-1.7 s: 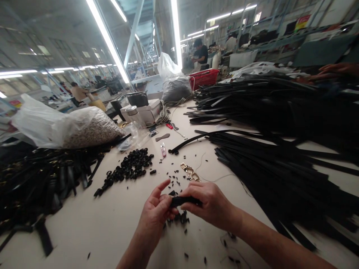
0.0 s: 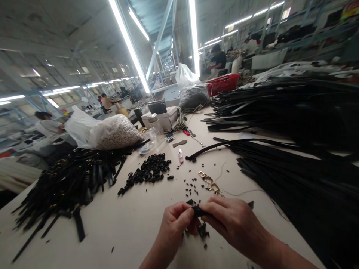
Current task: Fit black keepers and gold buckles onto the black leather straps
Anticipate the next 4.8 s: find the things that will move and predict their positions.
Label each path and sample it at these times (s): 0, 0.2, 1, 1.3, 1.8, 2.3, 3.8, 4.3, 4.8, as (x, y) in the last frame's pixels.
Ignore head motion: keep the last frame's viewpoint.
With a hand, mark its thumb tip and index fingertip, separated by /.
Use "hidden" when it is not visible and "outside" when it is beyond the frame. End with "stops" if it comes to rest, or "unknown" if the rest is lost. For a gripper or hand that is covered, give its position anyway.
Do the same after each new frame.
short black leather strap: (216, 210) (218, 212) (233, 204) (233, 203) (229, 206) (225, 211) (225, 192) stops
black keeper loop: hidden hidden (191, 204) (195, 197) (202, 204) (205, 208) hidden hidden hidden
black keeper loop: hidden hidden hidden hidden hidden hidden (170, 229) (170, 207) (172, 178)
left hand: (195, 209)/(197, 221) (196, 209)/(197, 219) (191, 206)/(191, 207) (196, 196)/(192, 202) (202, 203)/(198, 200) (207, 209)/(199, 210) (171, 235)/(173, 231) (171, 197)/(167, 205) (169, 180)/(171, 180)
right hand: (204, 215)/(203, 217) (206, 212)/(211, 220) (208, 203)/(212, 206) (209, 199)/(212, 202) (205, 206)/(211, 208) (200, 215)/(203, 206) (214, 189)/(213, 190) stops

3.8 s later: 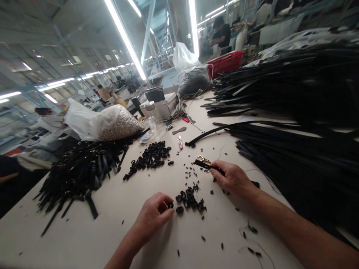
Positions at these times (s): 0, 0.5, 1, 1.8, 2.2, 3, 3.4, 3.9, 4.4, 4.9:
short black leather strap: (222, 173) (226, 172) (224, 173) (236, 160) (235, 162) (225, 171) (218, 177) (218, 179) (217, 184) (215, 182)
gold buckle: hidden hidden hidden (207, 168) (206, 163) (196, 164) (195, 168) (205, 173) (205, 179) (200, 177)
black keeper loop: (171, 205) (171, 188) (172, 163) (185, 160) hidden hidden hidden hidden hidden hidden
left hand: (172, 210)/(173, 207) (171, 180)/(168, 186) (170, 165)/(171, 165) (186, 160)/(186, 160) (202, 160)/(203, 160) (195, 165)/(192, 165) (193, 165)/(192, 166) (203, 175)/(198, 170) (204, 181)/(198, 180) (197, 177)/(194, 176)
right hand: (212, 170)/(210, 172) (213, 168)/(214, 171) (212, 169)/(212, 173) (223, 156)/(223, 159) (222, 156)/(222, 160) (213, 166)/(214, 172) (208, 176)/(206, 179) (208, 179)/(205, 182) (204, 186)/(208, 193) (209, 183)/(207, 187)

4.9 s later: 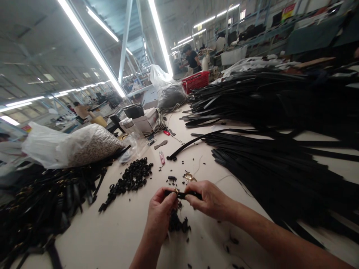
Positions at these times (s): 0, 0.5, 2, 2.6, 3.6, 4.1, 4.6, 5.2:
short black leather strap: (194, 196) (192, 196) (183, 206) (182, 183) (178, 173) (172, 183) (173, 179) (174, 185)
gold buckle: (177, 194) (181, 194) (181, 201) (181, 192) (185, 194) (182, 201) (181, 198) (184, 197)
black keeper loop: hidden hidden hidden (153, 213) (153, 213) (158, 206) (175, 194) (181, 197)
left hand: (176, 193)/(174, 193) (180, 196)/(177, 195) (186, 203)/(184, 202) (182, 197)/(183, 196) (154, 203)/(154, 203) (160, 208)/(158, 209) (174, 195)/(173, 198) (180, 201)/(180, 197)
right hand: (188, 197)/(187, 202) (188, 197)/(186, 203) (185, 195)/(196, 201) (179, 197)/(179, 197) (181, 190)/(181, 193) (179, 200)/(184, 204) (180, 194)/(182, 200) (185, 202)/(184, 205)

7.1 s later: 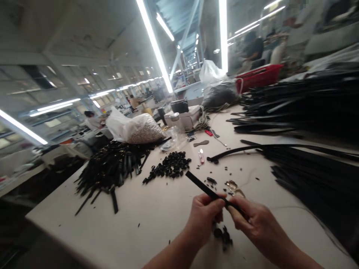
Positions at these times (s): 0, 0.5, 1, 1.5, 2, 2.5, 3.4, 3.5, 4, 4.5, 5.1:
short black leather strap: (214, 196) (207, 194) (171, 174) (141, 161) (143, 160) hidden hidden hidden hidden hidden hidden
short black leather strap: hidden hidden hidden hidden hidden hidden (356, 236) (344, 225) (246, 220) (234, 216) (237, 221)
black keeper loop: hidden hidden hidden hidden hidden hidden hidden hidden (214, 211) (207, 207) (216, 212)
left hand: (223, 201)/(223, 197) (223, 203)/(227, 202) (171, 166)/(172, 170) (145, 167)/(146, 167) (149, 161)/(150, 163) (183, 165)/(180, 162) (199, 194)/(199, 187) (199, 194)/(198, 186) (213, 204)/(209, 195) (207, 197)/(204, 188) (210, 202)/(208, 191)

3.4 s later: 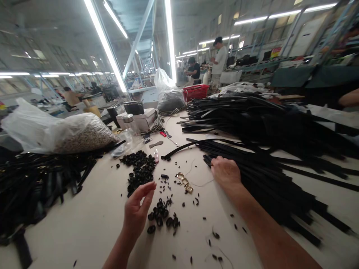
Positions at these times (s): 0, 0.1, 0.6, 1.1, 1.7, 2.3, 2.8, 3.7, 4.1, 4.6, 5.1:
short black leather strap: (238, 187) (234, 182) (189, 200) (181, 200) (183, 204) (188, 192) (185, 196) (183, 203) (190, 199) (191, 197) (200, 190)
left hand: (152, 192)/(153, 185) (152, 191)/(152, 184) (165, 196)/(163, 189) (159, 192)/(159, 184) (163, 195)/(162, 186) (159, 206)/(161, 208) (162, 200)/(160, 191) (162, 197)/(161, 210) (164, 196)/(165, 200) (168, 201)/(164, 199) (161, 192)/(161, 188)
right hand: (214, 165)/(213, 168) (208, 163)/(208, 167) (174, 202)/(171, 195) (173, 204)/(171, 201) (173, 204)/(176, 204) (177, 193)/(179, 193) (176, 198)/(176, 194) (178, 193)/(173, 194) (176, 201)/(180, 204) (173, 204)/(171, 199) (180, 190)/(182, 193)

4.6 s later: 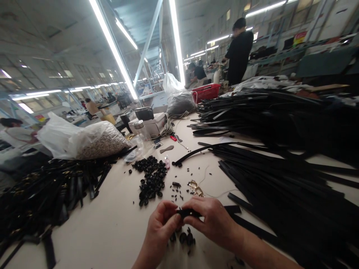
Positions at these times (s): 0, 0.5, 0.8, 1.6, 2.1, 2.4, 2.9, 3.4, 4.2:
short black leather strap: (206, 212) (216, 204) (217, 197) (218, 193) (220, 194) (220, 193) (220, 204) (213, 211) (209, 216)
black keeper loop: (180, 164) (180, 164) (180, 164) (180, 164) (180, 164) (180, 164) (173, 195) (180, 207) (187, 214)
left hand: (180, 215)/(175, 211) (173, 204)/(172, 199) (171, 186)/(172, 183) (157, 212)/(158, 214) (174, 172)/(174, 171) (180, 167)/(181, 166) (174, 195)/(172, 189) (180, 207)/(177, 201) (182, 212)/(179, 210)
right hand: (185, 218)/(183, 212) (193, 202)/(196, 206) (199, 190)/(201, 195) (199, 186)/(201, 189) (199, 189)/(202, 192) (199, 190)/(201, 192) (195, 195)/(196, 198) (188, 206)/(191, 209) (182, 230)/(179, 197)

